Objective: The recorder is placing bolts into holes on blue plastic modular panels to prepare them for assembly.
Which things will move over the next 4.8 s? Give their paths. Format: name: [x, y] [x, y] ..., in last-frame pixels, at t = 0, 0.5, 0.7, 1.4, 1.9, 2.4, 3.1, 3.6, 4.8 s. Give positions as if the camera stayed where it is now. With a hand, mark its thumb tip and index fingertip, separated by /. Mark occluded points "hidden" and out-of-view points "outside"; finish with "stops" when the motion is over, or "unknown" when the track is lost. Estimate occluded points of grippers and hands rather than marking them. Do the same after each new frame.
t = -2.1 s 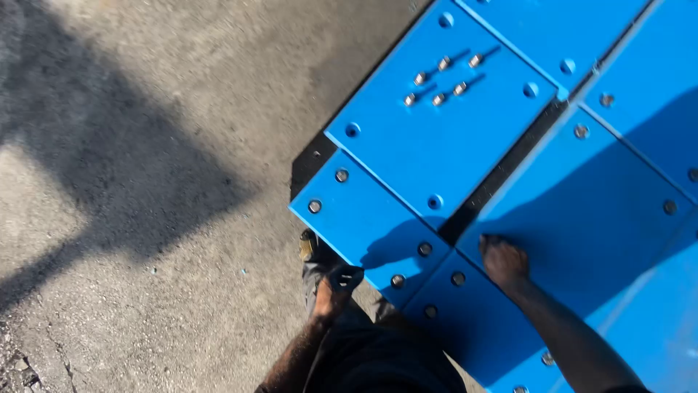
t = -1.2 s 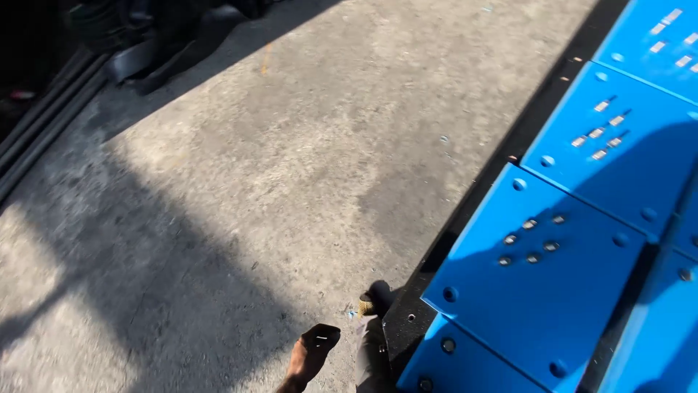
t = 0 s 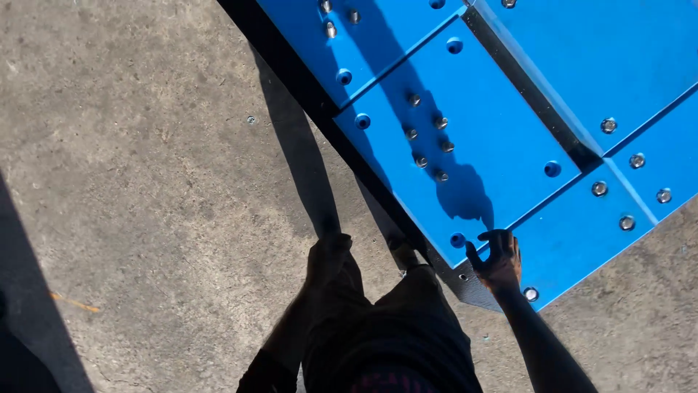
square blue plastic panel: [458, 144] [462, 144] [464, 138] [481, 125] [478, 132] stops
left hand: [349, 241]/[347, 236] [356, 148]/[365, 122] [359, 139]/[369, 113] [373, 128]/[382, 102] [371, 124]/[382, 103] [370, 123]/[381, 104] [366, 112]/[383, 98] [368, 117]/[380, 102] [373, 117]/[385, 98]
right hand: [472, 239]/[486, 235] [438, 249]/[462, 232] [442, 241]/[467, 225] [453, 233]/[484, 213] [448, 238]/[477, 220] [456, 232]/[480, 222] [454, 228]/[478, 218] [448, 234]/[472, 225] [453, 230]/[486, 215]

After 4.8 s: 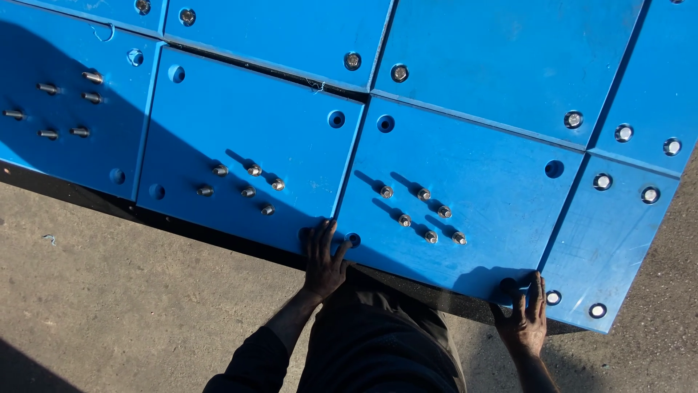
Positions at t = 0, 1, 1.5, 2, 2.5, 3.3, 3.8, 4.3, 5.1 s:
steel bolt with washer: [459, 237] [459, 237] [459, 237] [459, 237] [459, 237] [459, 237] [461, 235] [464, 243] [367, 250]
left hand: [352, 256]/[352, 239] [356, 254]/[352, 241] [356, 254]/[353, 241] [356, 252]/[355, 239] [363, 259]/[355, 243] [358, 266]/[340, 248] [354, 262]/[346, 243] [310, 253]/[291, 250] [299, 248]/[304, 251]
right hand: [488, 302]/[510, 280] [492, 296]/[515, 279] [505, 293]/[526, 277] [515, 293]/[522, 280] [506, 301]/[522, 289] [475, 290]/[491, 275] [453, 241]/[458, 234] [453, 248]/[459, 242] [356, 259]/[356, 246]

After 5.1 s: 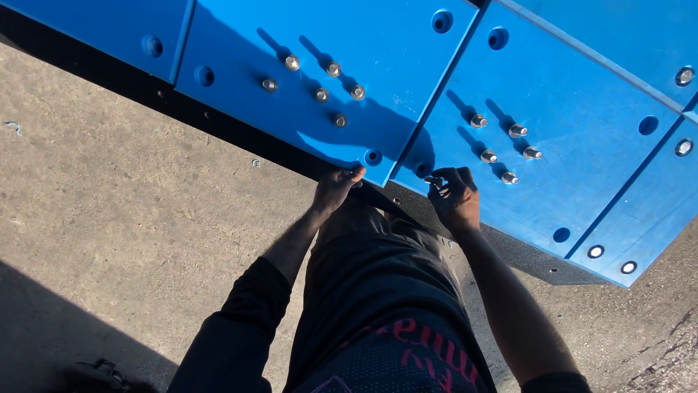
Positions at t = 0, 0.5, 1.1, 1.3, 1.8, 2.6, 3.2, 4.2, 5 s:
square blue plastic panel: [534, 142] [534, 142] [534, 142] [534, 142] [534, 142] [528, 151] [522, 158] [526, 156] [520, 158]
steel bolt with washer: [437, 183] [422, 173] [421, 171] [425, 173] [425, 175] hidden hidden hidden hidden
left hand: [362, 170]/[358, 176] [361, 174]/[357, 184] [361, 174]/[357, 185] [370, 189]/[357, 199] [413, 189]/[417, 167] [418, 201]/[418, 175] [410, 206]/[413, 185] [424, 209]/[422, 191] [429, 205]/[432, 190]
right hand: [431, 189]/[434, 176] [419, 175]/[423, 166] [415, 173]/[421, 166] [417, 178]/[427, 167] [421, 183]/[429, 169] [533, 260]/[558, 240] [532, 262]/[544, 244] [526, 258]/[543, 237] [523, 259]/[549, 242]

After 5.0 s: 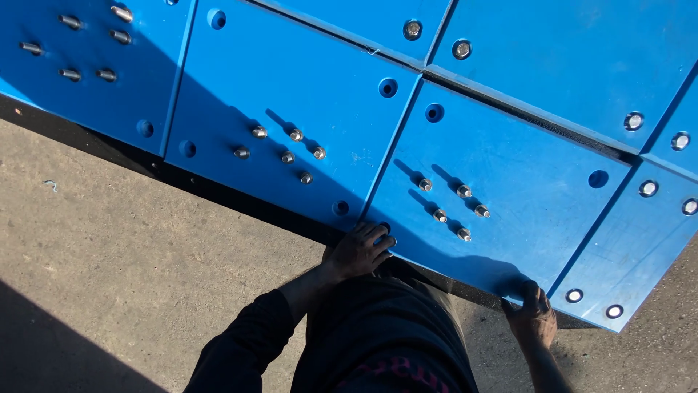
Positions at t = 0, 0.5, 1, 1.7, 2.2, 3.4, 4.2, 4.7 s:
square blue plastic panel: [482, 205] [482, 200] [486, 195] stops
steel bolt with washer: hidden hidden hidden [514, 166] [471, 130] [432, 101] [428, 100] [425, 107]
left hand: [389, 256]/[391, 242] [382, 245]/[390, 237] [387, 241]/[392, 231] [389, 246]/[393, 233] [400, 196]/[402, 190] [334, 232]/[332, 226] [318, 233]/[315, 229] [312, 234]/[309, 227]
right hand: [501, 303]/[525, 286] [504, 301]/[525, 282] [509, 296]/[525, 275] [510, 180]/[513, 170] [468, 136]/[475, 125] [443, 111]/[440, 96] [429, 106]/[447, 102] [433, 111]/[451, 112]

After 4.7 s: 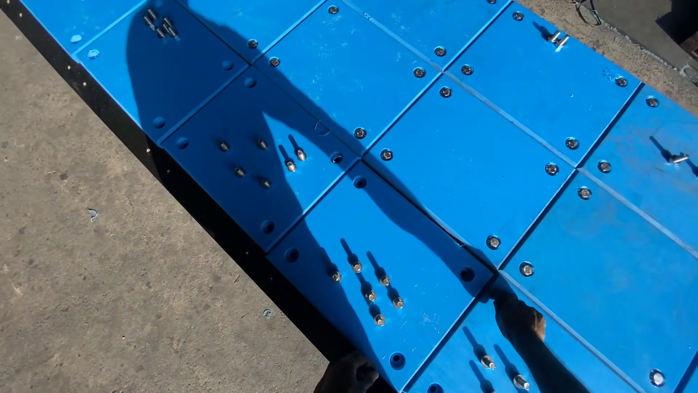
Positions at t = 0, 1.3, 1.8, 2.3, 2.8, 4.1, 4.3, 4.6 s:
steel bolt with washer: [520, 382] [520, 382] [523, 380] outside outside outside stops
left hand: [375, 377]/[371, 368] [366, 381]/[363, 375] outside/[417, 386] outside outside outside outside outside
right hand: [496, 302]/[509, 308] [505, 299]/[518, 305] [518, 389]/[521, 374] outside outside outside outside outside

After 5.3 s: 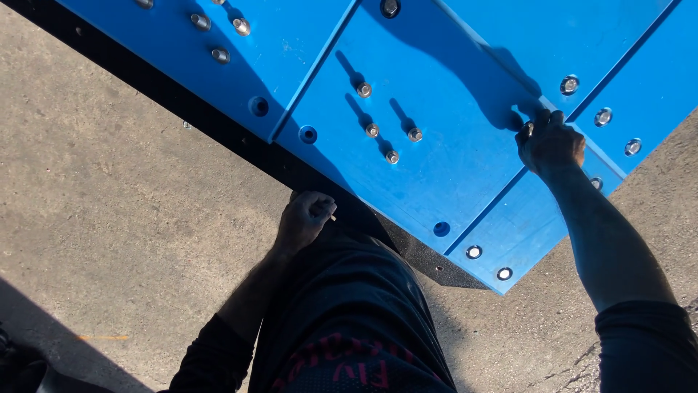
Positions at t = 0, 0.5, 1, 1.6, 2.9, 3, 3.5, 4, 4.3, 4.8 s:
steel bolt with washer: [414, 134] [414, 134] [462, 207] [444, 232] [447, 226] [446, 230] [448, 230] [448, 230] [449, 235] [444, 231]
left hand: [335, 206]/[330, 200] [341, 207]/[335, 201] [339, 223]/[333, 217] [322, 257]/[318, 251] [302, 241]/[300, 239] [302, 236]/[300, 233] [310, 211]/[305, 208] [317, 210]/[310, 199] [300, 182]/[292, 167] [248, 168]/[255, 152]
right hand: [522, 132]/[545, 136] [421, 148]/[431, 126] [454, 214]/[460, 201] [437, 234]/[443, 228] [442, 225]/[454, 230] [437, 230]/[449, 229] [441, 227]/[455, 231] [442, 224]/[453, 230] [443, 222]/[447, 225] [441, 222]/[448, 232]

